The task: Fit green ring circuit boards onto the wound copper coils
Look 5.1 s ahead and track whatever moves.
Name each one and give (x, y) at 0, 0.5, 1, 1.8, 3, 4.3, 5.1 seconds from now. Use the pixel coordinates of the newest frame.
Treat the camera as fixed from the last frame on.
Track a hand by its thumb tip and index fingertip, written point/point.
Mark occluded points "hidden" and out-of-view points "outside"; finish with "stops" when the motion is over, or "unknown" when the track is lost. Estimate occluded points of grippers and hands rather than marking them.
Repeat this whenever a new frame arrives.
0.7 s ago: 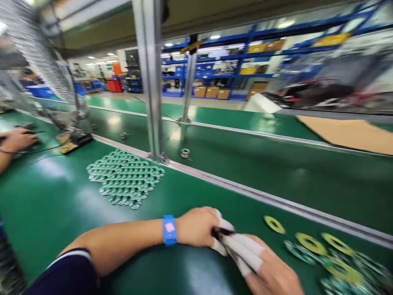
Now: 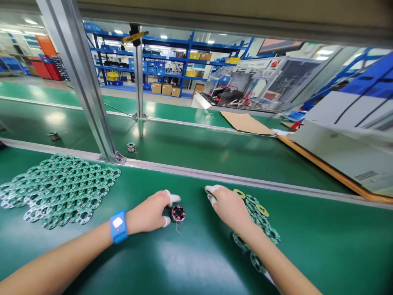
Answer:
wound copper coil: (178, 214) (174, 213) (173, 212) (172, 213) (161, 153) (128, 151) (128, 151)
green ring circuit board: (209, 191) (182, 204) (172, 209) (174, 210) (161, 150) (128, 148) (128, 148)
wound copper coil: hidden hidden hidden hidden (219, 289) (190, 218) (183, 214)
left hand: (169, 217)/(181, 205) (179, 200)/(177, 211) (182, 226)/(172, 211) (177, 225)/(174, 210) (166, 152)/(164, 147) (191, 230)/(197, 200) (186, 224)/(194, 189)
right hand: (213, 195)/(206, 189) (186, 210)/(182, 195) (182, 218)/(176, 205) (181, 219)/(175, 205) outside (205, 219)/(197, 222) (192, 214)/(188, 213)

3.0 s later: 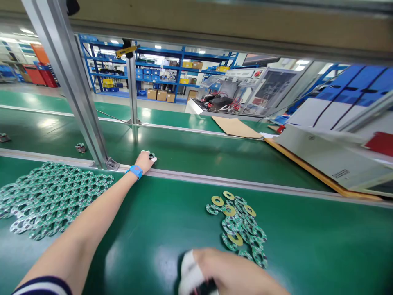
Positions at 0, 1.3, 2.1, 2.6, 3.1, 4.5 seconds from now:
wound copper coil: (151, 157) (118, 157) stops
green ring circuit board: (151, 155) (78, 146) stops
wound copper coil: (205, 288) (179, 219) (172, 215) (176, 212) (176, 212) (175, 215)
green ring circuit board: hidden hidden (208, 208) (210, 208) (195, 212) (177, 212)
left hand: (158, 156)/(156, 152) (181, 232)/(188, 202) (177, 226)/(184, 192) (173, 223)/(182, 189) (184, 231)/(178, 211) (182, 228)/(172, 214)
right hand: outside (194, 220)/(186, 223) (182, 216)/(178, 215) (203, 202)/(207, 208) (200, 213)/(198, 203) (184, 218)/(178, 206)

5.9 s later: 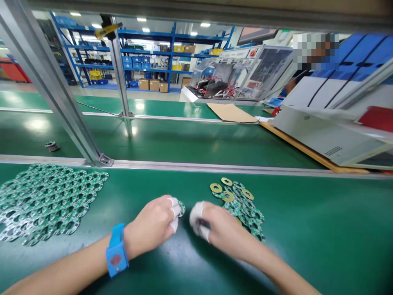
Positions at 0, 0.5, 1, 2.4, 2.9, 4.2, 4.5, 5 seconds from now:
wound copper coil: (181, 210) (148, 152) (41, 150) stops
green ring circuit board: (181, 207) (148, 149) (37, 148) stops
wound copper coil: hidden (206, 286) (178, 206) (178, 208) (173, 200) (172, 204) (176, 207) (174, 207)
green ring circuit board: hidden hidden hidden hidden hidden (191, 199) (183, 201) (177, 205)
left hand: (178, 222)/(180, 218) (153, 156)/(149, 143) (181, 218)/(184, 189) (173, 206)/(180, 204) (177, 211)/(178, 198) (189, 212)/(181, 204) (183, 222)/(174, 207) (182, 219)/(173, 207)
right hand: (197, 232)/(190, 233) outside (185, 213)/(182, 199) (184, 209)/(188, 221) (198, 203)/(197, 209) (193, 203)/(191, 193) (186, 205)/(183, 198) (185, 210)/(179, 199)

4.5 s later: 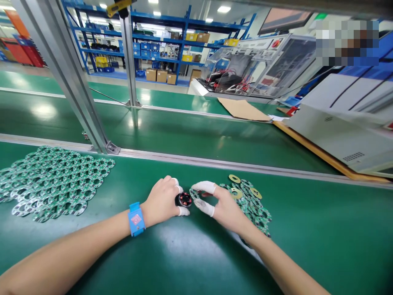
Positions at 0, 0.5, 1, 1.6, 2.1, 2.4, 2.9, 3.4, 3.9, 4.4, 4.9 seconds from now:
wound copper coil: (184, 199) (180, 197) (184, 199) (194, 199) (159, 142) (68, 141) stops
green ring circuit board: (195, 194) (183, 194) (187, 197) (194, 197) (162, 138) (66, 137) stops
wound copper coil: hidden hidden hidden hidden hidden (204, 203) (189, 197) (189, 198) (193, 195) (187, 198) (185, 199)
green ring circuit board: hidden hidden hidden hidden hidden (226, 188) (226, 188) (226, 189) (195, 193) (190, 198) (188, 198)
left hand: (189, 215)/(180, 199) (187, 211)/(179, 200) (184, 211)/(184, 197) (184, 211)/(186, 213) (164, 143)/(160, 134) (178, 206)/(190, 179) (184, 208)/(192, 200) (186, 212)/(192, 199) (192, 192)/(189, 202) (190, 211)/(180, 199) (191, 211)/(180, 201)
right hand: (194, 198)/(191, 191) (191, 203)/(186, 193) (186, 203)/(183, 192) (201, 211)/(191, 201) (184, 291)/outside (197, 208)/(186, 189) (195, 216)/(184, 215) (222, 185)/(228, 184) (195, 202)/(191, 181) (190, 205)/(187, 194) (193, 205)/(185, 194)

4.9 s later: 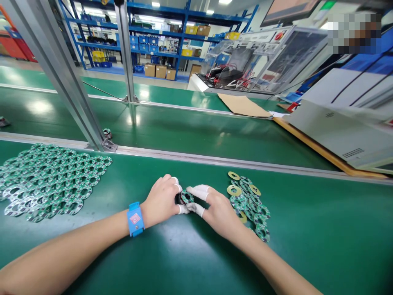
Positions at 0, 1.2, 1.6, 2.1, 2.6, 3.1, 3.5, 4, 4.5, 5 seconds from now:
wound copper coil: (182, 199) (206, 204) (206, 205) (201, 187) (162, 143) stops
green ring circuit board: (187, 197) (198, 200) (198, 200) (195, 181) (147, 138) stops
wound copper coil: hidden hidden hidden hidden (202, 222) (189, 223) (190, 218) (192, 213) (190, 212) (189, 213)
green ring circuit board: hidden hidden hidden hidden hidden hidden hidden (217, 217) (208, 225) (194, 213)
left hand: (189, 209)/(178, 198) (185, 211)/(185, 213) (185, 215)/(184, 218) (185, 183)/(183, 179) (187, 212)/(202, 182) (194, 238)/(200, 224) (189, 224)/(196, 221) (177, 215)/(198, 210) (196, 229)/(187, 211) (195, 226)/(185, 212)

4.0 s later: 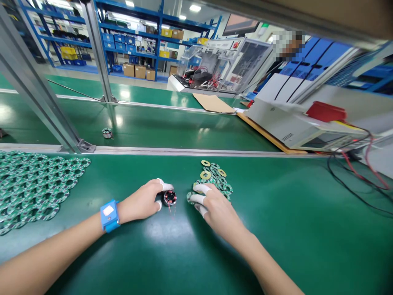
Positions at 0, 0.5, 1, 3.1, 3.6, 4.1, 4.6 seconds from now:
green ring circuit board: (192, 197) (184, 206) (172, 197) hidden hidden hidden hidden
handful of wound copper coils: hidden hidden hidden outside outside (225, 277) (258, 292)
left hand: (157, 201)/(175, 194) (175, 211)/(167, 197) (174, 209)/(165, 199) unknown
right hand: (200, 201)/(191, 203) (186, 213)/(182, 200) (172, 202)/(170, 189) outside outside outside outside

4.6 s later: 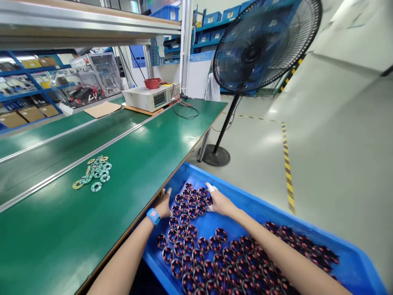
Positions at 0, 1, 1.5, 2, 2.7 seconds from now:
handful of wound copper coils: (191, 201) (192, 194) (191, 206) (196, 195) (34, 263)
right hand: (208, 208)/(204, 181) (195, 203)/(188, 180) (195, 217)/(186, 196) (196, 207)/(189, 187) (95, 200)/(99, 181)

